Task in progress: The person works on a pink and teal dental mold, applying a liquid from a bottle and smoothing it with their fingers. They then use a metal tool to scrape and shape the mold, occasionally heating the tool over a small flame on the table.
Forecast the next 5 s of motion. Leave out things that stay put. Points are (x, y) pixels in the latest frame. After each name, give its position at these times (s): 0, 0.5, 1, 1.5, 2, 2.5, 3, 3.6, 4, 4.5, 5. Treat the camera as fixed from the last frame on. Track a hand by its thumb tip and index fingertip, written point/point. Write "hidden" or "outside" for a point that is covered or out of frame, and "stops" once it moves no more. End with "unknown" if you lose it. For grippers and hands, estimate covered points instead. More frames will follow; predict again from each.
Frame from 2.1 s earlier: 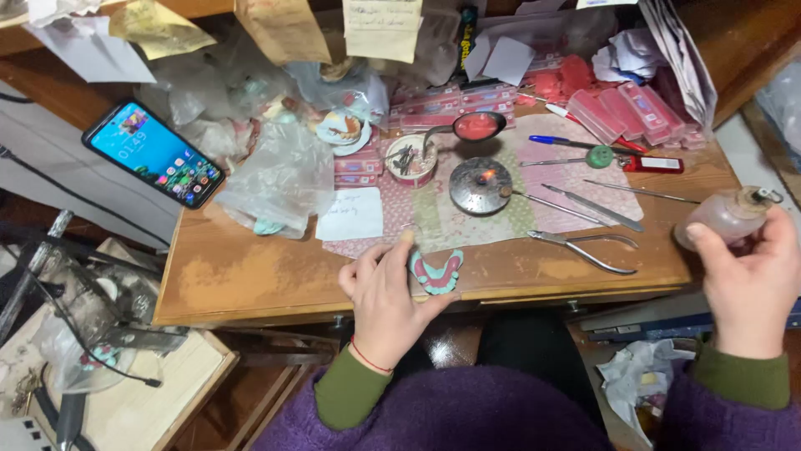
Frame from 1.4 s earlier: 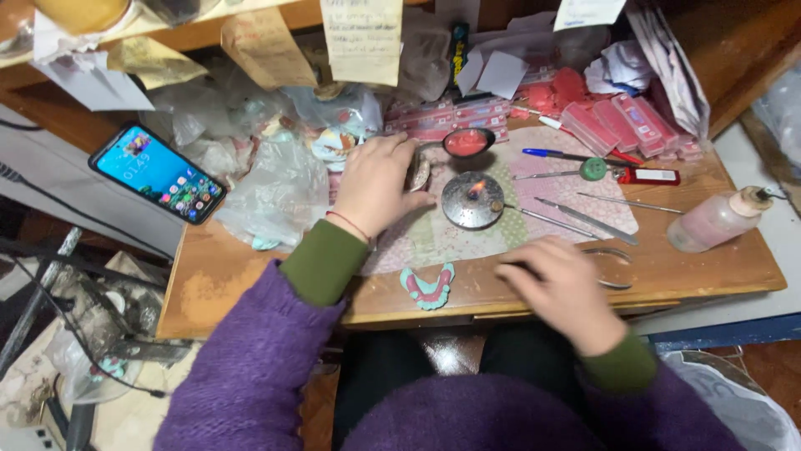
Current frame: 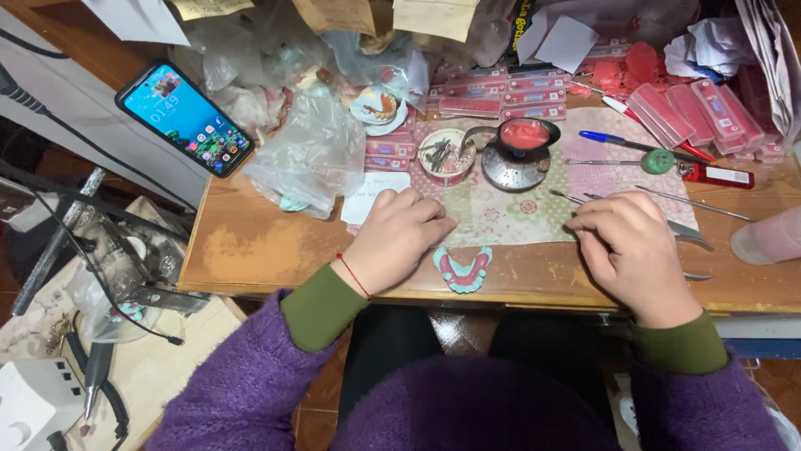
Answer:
small thin metal wire: hidden hidden hidden (399, 280) (396, 287) (403, 289) (461, 276) (483, 260) hidden hidden hidden
left hand: (434, 237)/(453, 225) (406, 251)/(429, 237) (408, 251)/(439, 211) (390, 307)/(398, 275) (391, 301)/(375, 278) (396, 290)/(363, 256) (450, 271)/(413, 223) (401, 234)/(386, 208) (464, 293)/(457, 240) (474, 303)/(470, 248) (472, 298)/(468, 249)
right hand: (581, 230)/(576, 225) (582, 233)/(580, 227) (585, 234)/(583, 228) (580, 230)/(582, 231) (586, 231)/(586, 231) (546, 254)/(546, 252) (477, 291)/(465, 289) (499, 261)/(489, 252) (493, 270)/(478, 261) (494, 269)/(494, 262) (503, 260)/(486, 250)

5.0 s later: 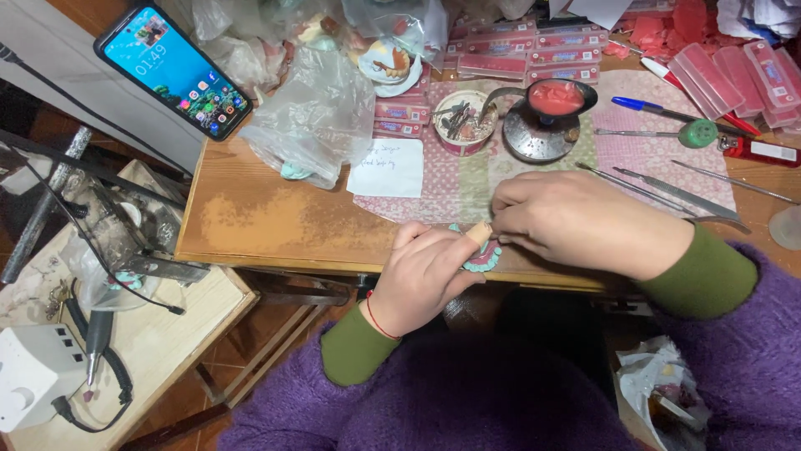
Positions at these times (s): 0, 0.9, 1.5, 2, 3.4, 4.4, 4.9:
pink and teal dental mold: (481, 254) (480, 250) (479, 251) (477, 255) (490, 263) (489, 268) (488, 271)
left hand: (482, 280)/(483, 229) (480, 271)/(482, 219) (480, 273)/(484, 213) (479, 272)/(479, 216) (485, 253)/(498, 227) (500, 250)/(466, 162) (490, 245)/(465, 174)
right hand: (519, 241)/(500, 229) (506, 257)/(503, 243) (503, 261)/(498, 242) (498, 270)/(491, 251) (507, 260)/(503, 246) (510, 274)/(506, 239) (506, 267)/(493, 239)

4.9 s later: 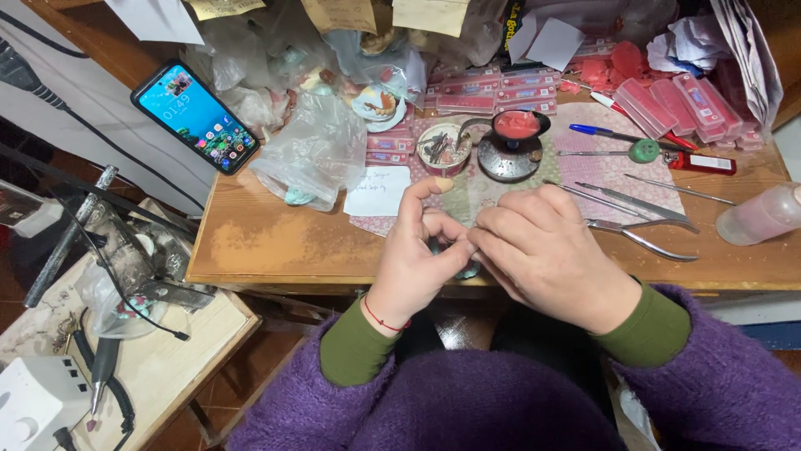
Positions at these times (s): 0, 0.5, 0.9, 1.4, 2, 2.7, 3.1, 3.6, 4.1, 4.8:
pink and teal dental mold: (467, 268) (467, 268) (467, 268) (467, 268) (464, 251) (491, 221) (481, 219) (480, 224) (480, 226) (466, 246)
translucent plastic squeeze bottle: (760, 214) (760, 214) (760, 214) (760, 214) (760, 214) (624, 246) (539, 262) (522, 274) (535, 273) (786, 223)
left hand: (470, 246)/(445, 187) (469, 245)/(447, 189) (464, 234)/(434, 183) (456, 243)/(426, 189) (469, 281)/(430, 211) (488, 245)/(463, 185) (480, 243)/(458, 199) (478, 248)/(457, 205) (476, 249)/(454, 206) (465, 270)/(443, 218)
right hand: (483, 260)/(469, 234) (484, 256)/(470, 232) (495, 249)/(496, 230) (536, 216)/(538, 209) (563, 214)/(560, 204) (582, 265)/(616, 219) (510, 290)/(530, 236) (497, 302)/(517, 249) (509, 297)/(530, 252) (753, 228)/(790, 211)

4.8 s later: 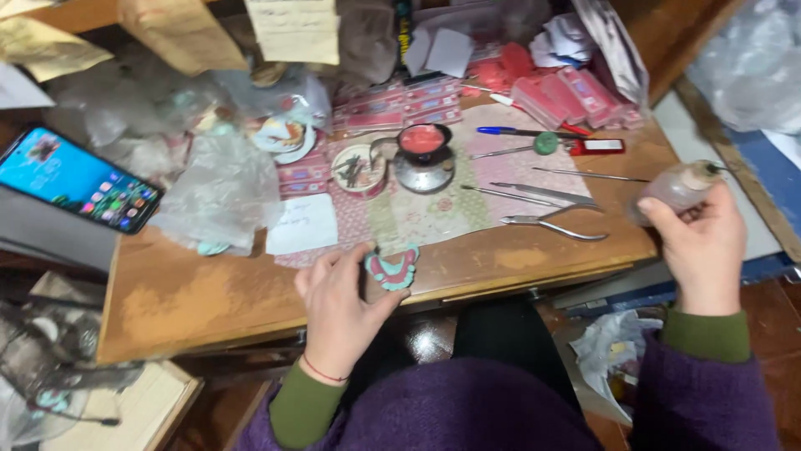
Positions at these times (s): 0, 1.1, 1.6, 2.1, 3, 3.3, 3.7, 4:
translucent plastic squeeze bottle: (676, 190) (660, 205) stops
small thin metal wire: hidden hidden (441, 250) (384, 261) hidden hidden hidden (378, 265)
left hand: (400, 293)/(367, 246) (434, 221)/(442, 188) (428, 246)/(416, 210) (363, 260)/(350, 229) (400, 294)/(393, 260) stops
right hand: (646, 204)/(673, 184) (452, 282)/(457, 233) (458, 252)/(451, 239) (411, 263)/(409, 257) (416, 271)/(412, 262) (416, 265)/(411, 256) (425, 273)/(418, 266) (423, 278)/(417, 264)

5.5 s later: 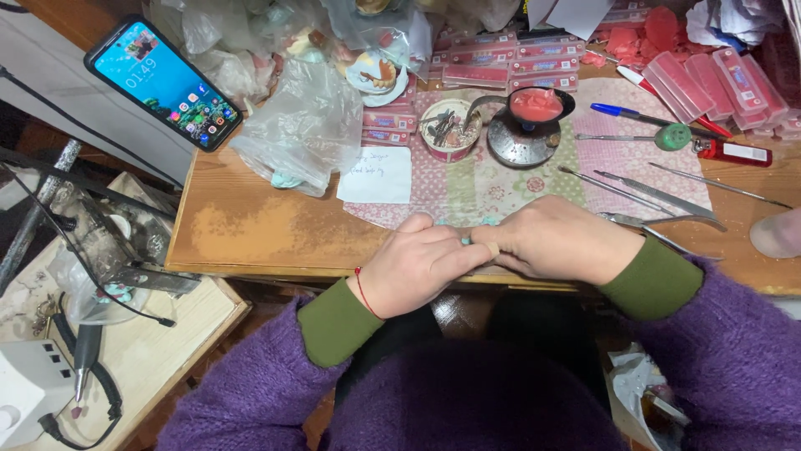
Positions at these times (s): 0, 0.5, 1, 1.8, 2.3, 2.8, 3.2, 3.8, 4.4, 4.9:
translucent plastic squeeze bottle: (777, 233) (777, 233) (777, 233) (777, 233) (777, 233) (777, 233) (777, 233) (777, 233) (777, 233) (587, 264)
left hand: (462, 265)/(487, 253) (471, 268)/(487, 235) (471, 277)/(482, 228) (469, 239)/(500, 200) (478, 230)/(511, 198) (474, 232)/(501, 188) (471, 231)/(486, 191) (474, 299)/(444, 212) (460, 269)/(415, 200) (474, 255)/(443, 200)
right hand: (490, 258)/(489, 248) (490, 260)/(485, 238) (494, 264)/(482, 223) (491, 270)/(479, 238) (490, 269)/(509, 251) (497, 261)/(487, 232) (495, 266)/(484, 242) (495, 267)/(488, 251) (796, 226)/outside (563, 296)/(597, 240)

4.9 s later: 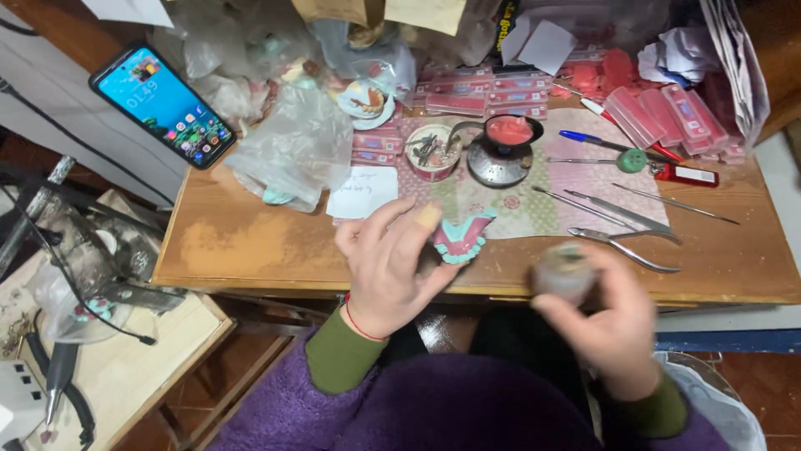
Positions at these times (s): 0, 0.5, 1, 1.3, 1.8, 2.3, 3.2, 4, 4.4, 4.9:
pink and teal dental mold: (461, 242) (451, 241) (451, 246) (450, 247) (447, 261) (417, 264) (412, 252) stops
translucent plastic squeeze bottle: (563, 276) (503, 276) (486, 289) (498, 294) (569, 271) (767, 241) (740, 240) stops
left hand: (459, 263)/(431, 208) (450, 265)/(420, 212) (449, 267)/(420, 221) (451, 268)/(418, 218) (448, 284)/(417, 228) (428, 292)/(390, 225) (447, 293)/(438, 260) (454, 294)/(472, 270) (452, 294)/(469, 277) (451, 294)/(464, 279)
right hand: (542, 303)/(571, 251) (491, 297)/(509, 249) (471, 314)/(487, 265) (486, 317)/(500, 273) (549, 294)/(575, 249) (747, 252)/(769, 241) (467, 318)/(474, 262) (485, 302)/(499, 280) (489, 275)/(495, 259) (479, 273)/(488, 255)

